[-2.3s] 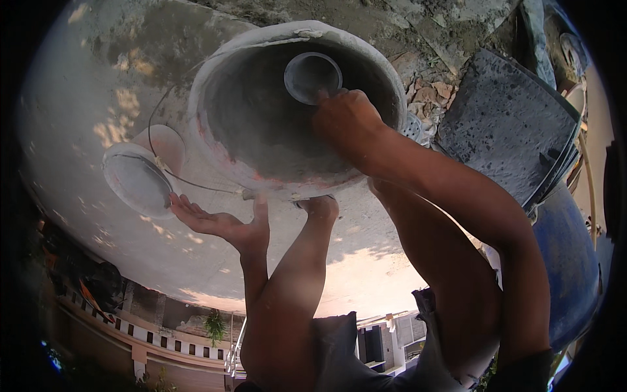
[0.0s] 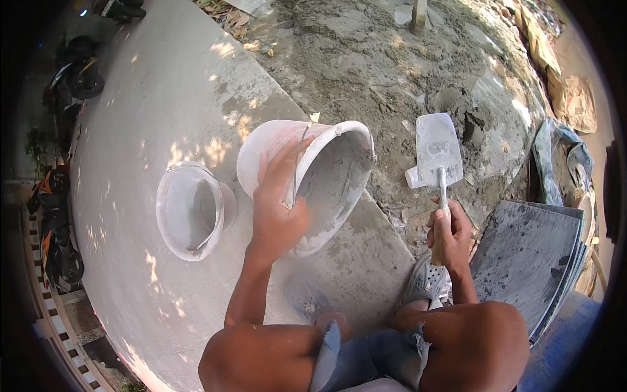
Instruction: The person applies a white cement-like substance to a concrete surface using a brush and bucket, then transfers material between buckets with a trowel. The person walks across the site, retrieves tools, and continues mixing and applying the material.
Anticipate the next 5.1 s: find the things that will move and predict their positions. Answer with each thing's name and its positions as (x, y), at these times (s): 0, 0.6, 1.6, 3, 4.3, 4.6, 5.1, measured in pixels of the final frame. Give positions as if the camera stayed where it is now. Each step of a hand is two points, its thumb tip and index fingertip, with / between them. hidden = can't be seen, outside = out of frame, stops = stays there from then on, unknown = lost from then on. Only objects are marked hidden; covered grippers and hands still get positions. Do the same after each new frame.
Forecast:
large pink cement-stained bucket: (306, 181) (309, 144) (319, 154) (311, 162) (327, 169) (325, 170) (307, 153)
metal trowel with wooden handle: (441, 171) (575, 149) (389, 141) (413, 160) (512, 191) (409, 193) (476, 172)
left hand: (300, 196)/(313, 142) (257, 161)/(287, 122) (273, 146)/(289, 96) (345, 209)/(286, 187) (358, 238)/(345, 221) (350, 267)/(320, 214) (333, 190)/(311, 156)
right hand: (439, 213)/(436, 204) (526, 185)/(530, 142) (407, 178)/(407, 166) (415, 205)/(415, 199) (415, 239)/(427, 229) (403, 237)/(404, 231) (441, 219)/(444, 215)

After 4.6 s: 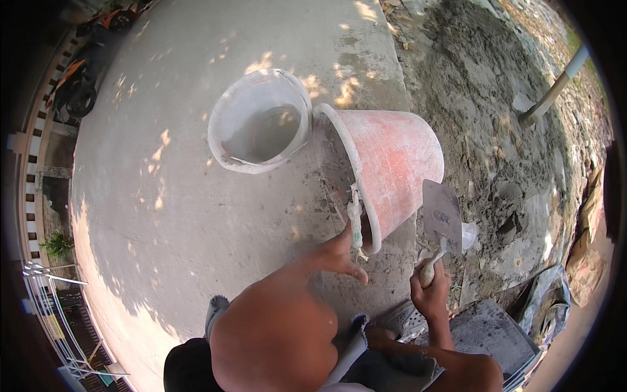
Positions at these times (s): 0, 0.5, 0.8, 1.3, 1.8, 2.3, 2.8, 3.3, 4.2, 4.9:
large pink cement-stained bucket: (382, 171) (386, 148) (395, 166) (394, 171) (393, 179) (384, 182) (383, 181) (400, 163) (390, 163) (390, 167)
metal trowel with wooden handle: (443, 238) (503, 256) (555, 336) (546, 312) (484, 229) (496, 218) (494, 253) (554, 279) (523, 279) (454, 236)
left hand: (367, 270)/(365, 206) (413, 197)/(412, 156) (429, 231)/(431, 188) (420, 233)/(402, 179) (416, 246)/(409, 198) (410, 249)/(406, 205) (421, 232)/(400, 177) (413, 233)/(419, 185) (408, 236)/(397, 179) (414, 243)/(404, 189)
right hand: (415, 271)/(420, 266) (454, 275)/(459, 273) (512, 294)/(515, 302) (496, 278)/(504, 280) (454, 263)/(464, 262) (465, 260)/(472, 259) (448, 277)/(454, 276) (503, 281)/(510, 283) (462, 275)/(471, 274) (423, 261)/(427, 258)

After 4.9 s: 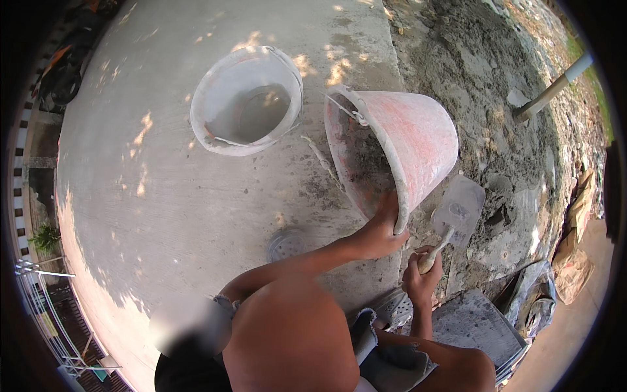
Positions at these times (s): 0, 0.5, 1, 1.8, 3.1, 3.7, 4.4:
large pink cement-stained bucket: (392, 153) (396, 140) (407, 151) (400, 153) (406, 133) (424, 165) (402, 163)
metal trowel with wooden handle: (452, 228) (498, 258) (506, 283) (446, 219) (467, 259) (470, 223) (539, 307)
left hand: (412, 233)/(404, 177) (433, 166)/(424, 131) (421, 216)/(400, 166) (430, 230)/(423, 190) (396, 172)/(398, 155) (426, 233)/(430, 179) (422, 227)/(430, 196)
right hand: (418, 252)/(423, 249) (452, 263)/(458, 265) (459, 262)/(459, 269) (434, 249)/(443, 246) (428, 266)/(436, 261) (444, 255)/(454, 250) (488, 273)/(494, 276)

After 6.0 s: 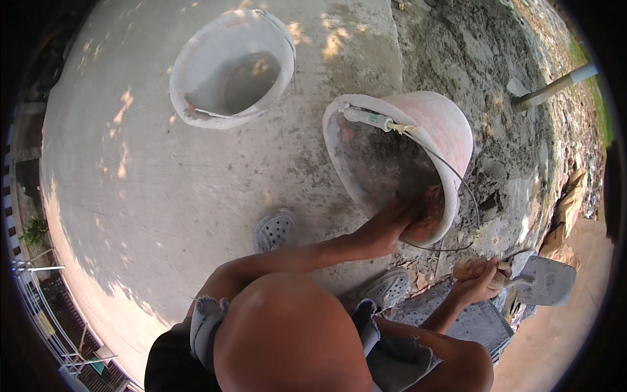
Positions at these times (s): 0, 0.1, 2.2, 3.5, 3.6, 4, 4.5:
large pink cement-stained bucket: (399, 164) (402, 165) (380, 157) (417, 157) (424, 150) (421, 137) (414, 129)
metal trowel with wooden handle: (525, 281) (523, 285) (480, 238) (532, 312) (518, 336) (507, 314) (472, 209)
left hand: (399, 234)/(422, 206) (402, 233)/(426, 206) (402, 236)/(406, 215) (436, 229)/(434, 222) (452, 214)/(448, 204) (466, 197)/(457, 155) (411, 205)/(422, 189)
right hand: (488, 258)/(491, 262) (480, 253)/(484, 258) (435, 243)/(441, 244) (495, 290)/(501, 292) (489, 282)/(495, 284) (470, 259)/(477, 260) (433, 231)/(437, 227)

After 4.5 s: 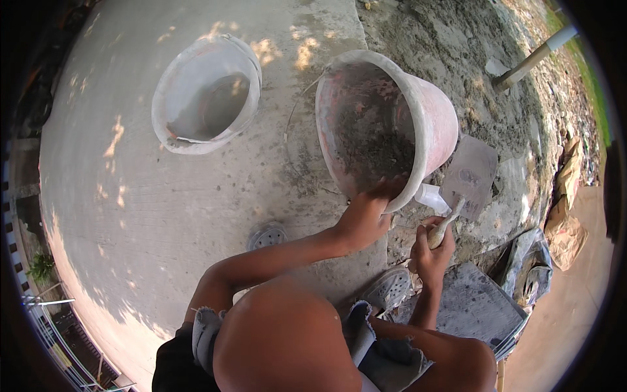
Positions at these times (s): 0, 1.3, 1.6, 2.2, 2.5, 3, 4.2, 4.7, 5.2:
large pink cement-stained bucket: (386, 129) (363, 120) (357, 118) (373, 135) (366, 125) (365, 121) (451, 111) (389, 141) (396, 144)
metal trowel with wooden handle: (461, 200) (429, 202) (418, 189) (511, 296) (520, 282) (443, 207) (497, 274) (551, 305) (504, 212)
left hand: (394, 206)/(403, 188) (389, 198)/(383, 141) (367, 225)/(369, 175) (404, 229)/(402, 177) (397, 208)/(384, 156) (380, 191)/(368, 152) (354, 114)/(362, 85) (306, 153)/(309, 121) (321, 149)/(323, 122)
right hand: (424, 229)/(427, 224) (398, 237)/(396, 230) (390, 230)/(389, 220) (491, 263)/(490, 268) (478, 252)/(488, 259) (402, 228)/(408, 218) (470, 267)/(473, 269) (536, 293)/(529, 290) (455, 242)/(459, 249)

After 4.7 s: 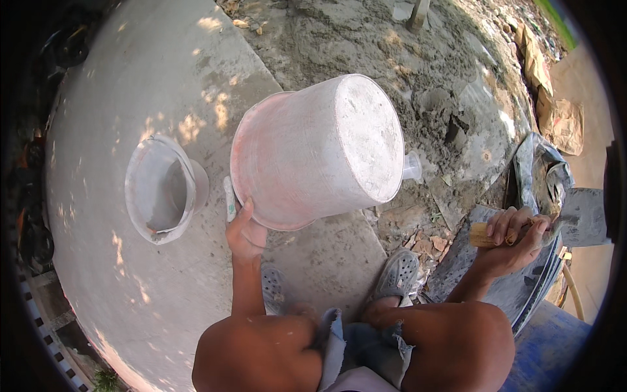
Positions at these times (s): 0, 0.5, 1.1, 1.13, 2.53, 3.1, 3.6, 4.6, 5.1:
large pink cement-stained bucket: (318, 151) (324, 150) (390, 151) (399, 151) (429, 180) (419, 177) (412, 172) (401, 160) (315, 138)
metal trowel with wooden handle: (562, 221) (459, 155) (579, 233) (574, 229) (562, 220) (546, 228) (495, 229) (531, 201) (487, 202)
left hand: (249, 201)/(245, 172) (259, 192)/(257, 166) (336, 176)/(343, 160) (343, 174)/(349, 160) (382, 190)/(389, 174) (370, 196)/(378, 180) (362, 187)/(369, 171) (347, 178)/(347, 154) (305, 235)/(326, 210)
right hand: (538, 218)/(528, 218) (422, 211)/(431, 215) (543, 216)/(541, 220) (529, 220)/(529, 222) (530, 237)/(534, 231) (504, 251)/(510, 250) (465, 270)/(466, 271) (503, 223)/(503, 220) (452, 225)/(451, 223)

